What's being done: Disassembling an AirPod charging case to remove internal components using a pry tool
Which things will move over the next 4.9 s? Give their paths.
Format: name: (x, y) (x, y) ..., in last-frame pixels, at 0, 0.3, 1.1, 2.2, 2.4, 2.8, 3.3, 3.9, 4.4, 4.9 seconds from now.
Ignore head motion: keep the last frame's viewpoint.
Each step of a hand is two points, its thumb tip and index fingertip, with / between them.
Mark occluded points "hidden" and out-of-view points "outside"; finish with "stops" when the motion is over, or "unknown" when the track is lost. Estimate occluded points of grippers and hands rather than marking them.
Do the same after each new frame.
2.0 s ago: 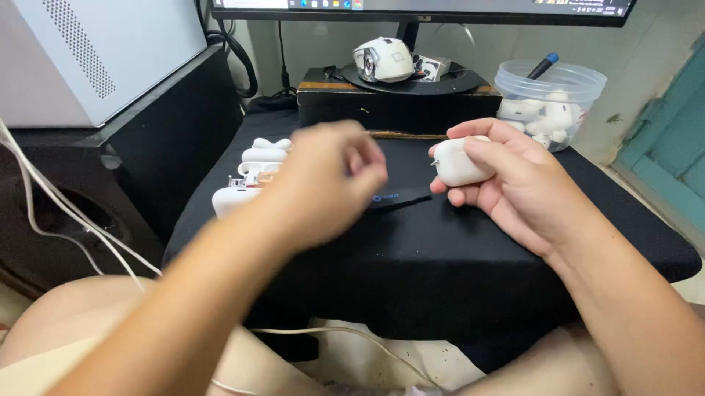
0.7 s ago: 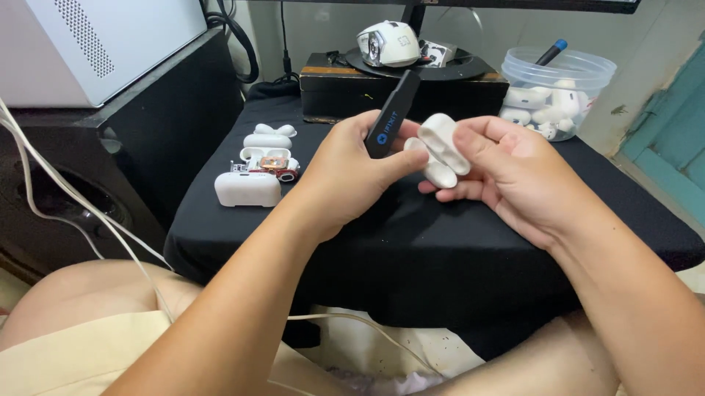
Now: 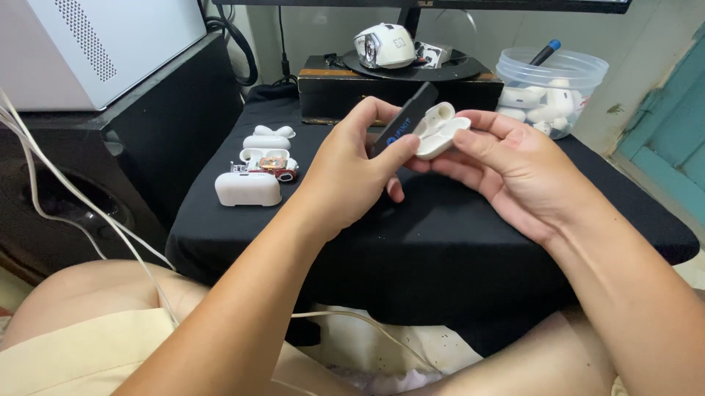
white AirPods charging case: (438, 131) (433, 137) (421, 153) (412, 161) (414, 161) (409, 167) (412, 171) (414, 156) (410, 148) (418, 142)
black iFixit pry tool: (404, 120) (382, 93) (371, 110) (377, 112) (378, 112) (379, 115) (381, 117) (368, 109) (363, 106) (361, 8)
left hand: (416, 142)/(410, 134) (401, 118)/(410, 128) (410, 132)/(382, 149) (421, 159)/(387, 151) (422, 162)/(387, 151) (422, 162)/(386, 155) (422, 163)/(388, 160) (416, 142)/(381, 151) (402, 117)/(382, 143) (415, 39)/(363, 43)
right hand: (457, 136)/(453, 117) (454, 138)/(447, 125) (440, 152)/(439, 137) (445, 150)/(438, 153) (446, 158)/(440, 153) (437, 163)/(436, 166) (553, 61)/(544, 61) (451, 104)/(450, 118) (424, 142)/(407, 143) (438, 134)/(422, 137)

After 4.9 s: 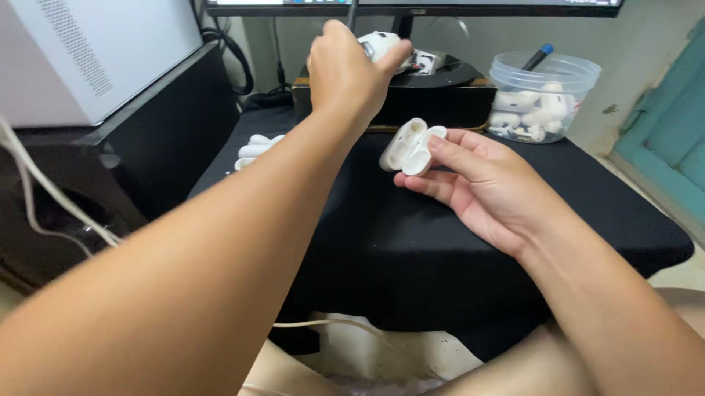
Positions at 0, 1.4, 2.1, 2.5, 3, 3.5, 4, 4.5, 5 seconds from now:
white AirPods charging case: (411, 147) (419, 145) (416, 144) (417, 142) (416, 142) (413, 149) (409, 154) (408, 162) (404, 165)
black iFixit pry tool: (352, 15) (281, 18) (329, 107) (348, 110) (346, 117) (352, 122) (354, 122) (358, 126) (347, 126)
white computer mouse: (381, 52) (302, 58) (303, 63) stops
left hand: (407, 44)/(355, 49) (324, 67)/(270, 49) (339, 80)/(354, 105) (385, 112)/(383, 100) (396, 116)/(386, 112) (402, 118)/(392, 117) (402, 119)/(392, 119) (403, 126)/(391, 131) (396, 123)/(386, 129)
right hand: (431, 140)/(415, 143) (437, 135)/(425, 142) (436, 132)/(427, 141) (436, 132)/(436, 135) (428, 144)/(420, 126) (426, 146)/(425, 135) (419, 152)/(423, 144) (415, 157)/(411, 149) (421, 151)/(408, 147)

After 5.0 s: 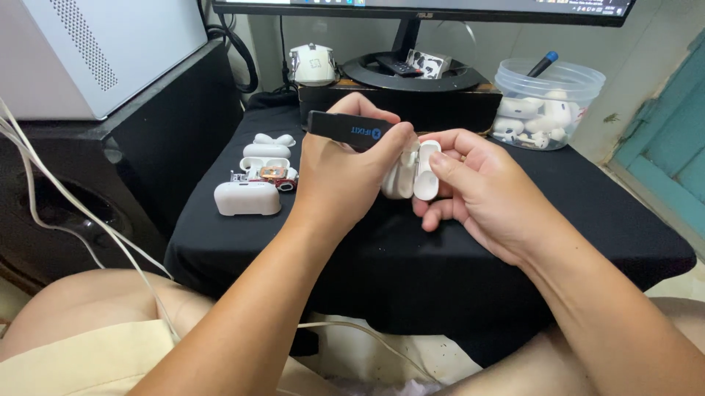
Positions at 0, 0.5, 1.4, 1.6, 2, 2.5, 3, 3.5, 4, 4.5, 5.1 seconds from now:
white AirPods charging case: (411, 169) (413, 172) (418, 167) (417, 167) (418, 167) (417, 173) (413, 178) (408, 171) (409, 174) (419, 182) (427, 185)
black iFixit pry tool: (357, 130) (348, 127) (357, 131) (356, 129) (358, 131) (363, 132) (353, 122) (352, 112) (354, 120) stops
left hand: (406, 128)/(395, 133) (394, 119)/(387, 125) (403, 120)/(392, 131) (404, 120)/(393, 130) (407, 123)/(395, 132) (410, 133)/(401, 139) (397, 124)/(398, 135) (397, 113)/(389, 124) (402, 118)/(396, 125) stops

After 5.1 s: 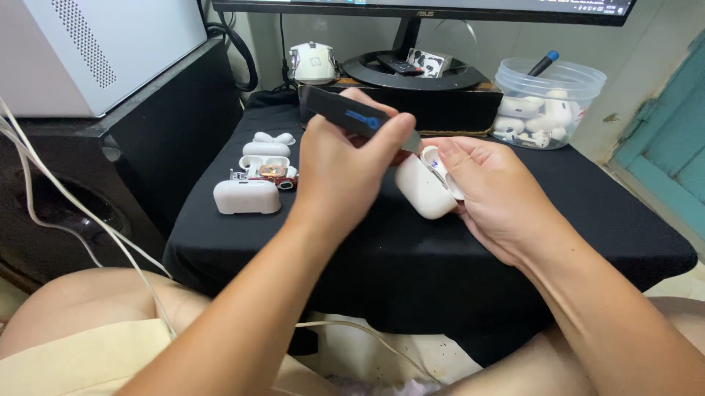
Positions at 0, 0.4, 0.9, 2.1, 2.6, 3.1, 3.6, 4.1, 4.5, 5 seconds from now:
white AirPods charging case: (427, 184) (428, 184) (434, 186) (431, 174) (435, 155) (454, 152) (460, 162) (459, 170) (457, 171) (451, 174)
black iFixit pry tool: (357, 116) (359, 118) (355, 118) (368, 132) (365, 131) (395, 127) (378, 120) (386, 130) (377, 123) (364, 118)
left hand: (403, 118)/(392, 123) (414, 121)/(403, 125) (404, 115)/(397, 121) (417, 136)/(414, 141) (419, 122)/(416, 128) (445, 119)/(440, 116) (436, 116)/(428, 116) (433, 127)/(428, 127) (437, 113)/(429, 119) (411, 106)/(406, 112)
right hand: (434, 143)/(406, 149) (433, 142)/(411, 158) (443, 131)/(420, 149) (447, 143)/(432, 140) (457, 130)/(431, 123) (466, 125)/(418, 132) (471, 119)/(422, 142) (461, 131)/(425, 154) (462, 130)/(418, 155) (461, 131)/(404, 160)

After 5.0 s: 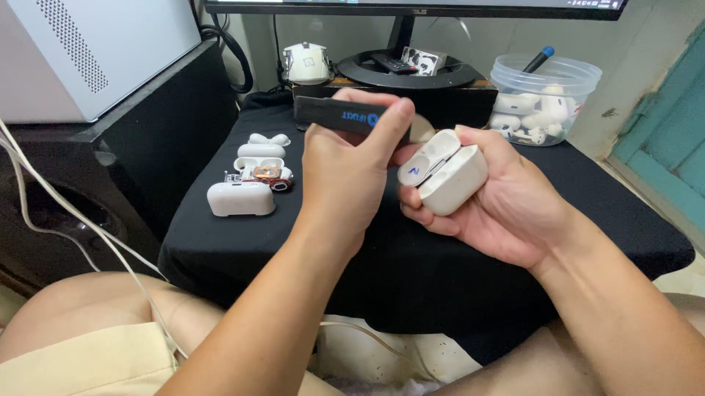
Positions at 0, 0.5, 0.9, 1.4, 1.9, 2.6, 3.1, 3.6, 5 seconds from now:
white AirPods charging case: (445, 173) (453, 166) (455, 168) (466, 177) (468, 171) (471, 173) (466, 175) (478, 175) hidden
black iFixit pry tool: (356, 118) (376, 125) (381, 124) (403, 144) (390, 144) (396, 148) (391, 134) (409, 172) (463, 155)
left hand: (403, 105)/(398, 111) (439, 119)/(429, 119) (447, 121)/(436, 120) (462, 140)/(449, 135) (433, 142)/(448, 135) (447, 144)/(455, 128) (446, 133)/(450, 124) (455, 147)/(460, 139) (479, 138)/(483, 127)
right hand: (454, 129)/(398, 159) (455, 124)/(416, 148) (454, 125)/(418, 150) (445, 138)/(430, 160) (449, 130)/(415, 159) (468, 121)/(445, 169) (456, 124)/(427, 162) (462, 124)/(435, 158) (473, 123)/(450, 140)

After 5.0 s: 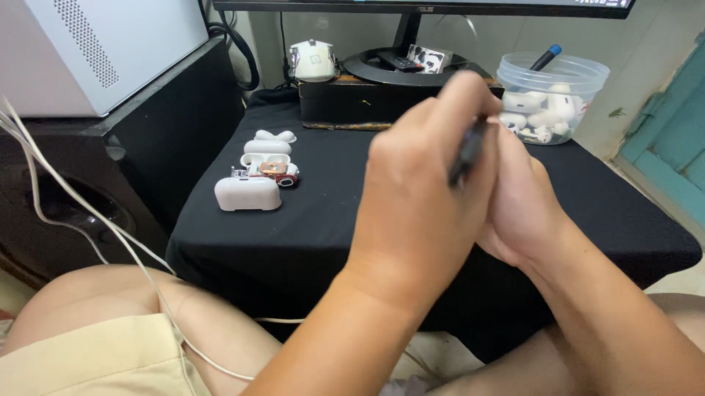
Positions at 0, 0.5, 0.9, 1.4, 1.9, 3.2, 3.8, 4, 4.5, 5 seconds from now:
white AirPods charging case: hidden (439, 149) (426, 156) (422, 168) (436, 155) (443, 168) (445, 171) (444, 166) (453, 158) (475, 154)
black iFixit pry tool: (468, 151) (393, 128) (359, 129) (362, 154) (381, 137) (360, 108) (338, 113) (325, 110) (297, 93) (371, 110)
white plastic lid liner: hidden hidden hidden hidden hidden (355, 164) (339, 142) (333, 140) (323, 137) (323, 137)
left hand: (484, 134)/(488, 122) (443, 122)/(439, 119) (419, 124)/(415, 115) (414, 149)/(415, 139) (432, 108)/(433, 115) (329, 139)/(344, 138) (336, 146)/(319, 138) (317, 149)/(314, 138) (307, 123)/(303, 124) (397, 115)/(401, 158)
right hand: (477, 120)/(455, 137) (462, 119)/(426, 127) (446, 135)/(435, 129) (430, 154)/(425, 137) (451, 135)/(433, 128) (461, 142)/(442, 129) (464, 139)/(441, 130) (463, 136)/(444, 128) (471, 128)/(454, 121) (493, 115)/(447, 121)

